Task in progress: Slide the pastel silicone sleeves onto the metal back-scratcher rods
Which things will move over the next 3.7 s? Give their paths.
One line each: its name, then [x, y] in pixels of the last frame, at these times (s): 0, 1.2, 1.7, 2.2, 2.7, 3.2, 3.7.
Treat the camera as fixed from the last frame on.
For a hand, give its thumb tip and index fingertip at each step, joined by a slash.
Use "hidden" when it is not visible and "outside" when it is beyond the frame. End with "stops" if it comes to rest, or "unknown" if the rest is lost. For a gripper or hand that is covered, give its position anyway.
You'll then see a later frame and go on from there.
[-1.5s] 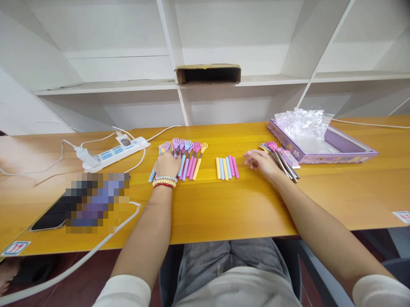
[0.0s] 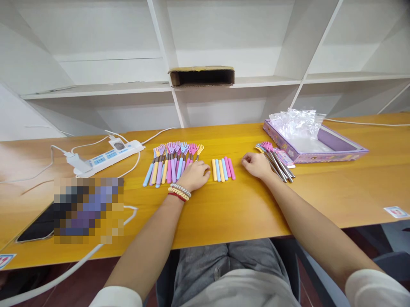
metal rod with pink claw: [278, 161] [277, 159] [275, 155] [258, 165] [255, 168] [256, 169] [252, 168]
right hand: [244, 161]/[243, 161] [269, 155]/[266, 150] [268, 150]/[265, 146] [253, 156]/[248, 153] [249, 160]/[243, 154] [245, 161]/[241, 153] [243, 162]/[238, 161]

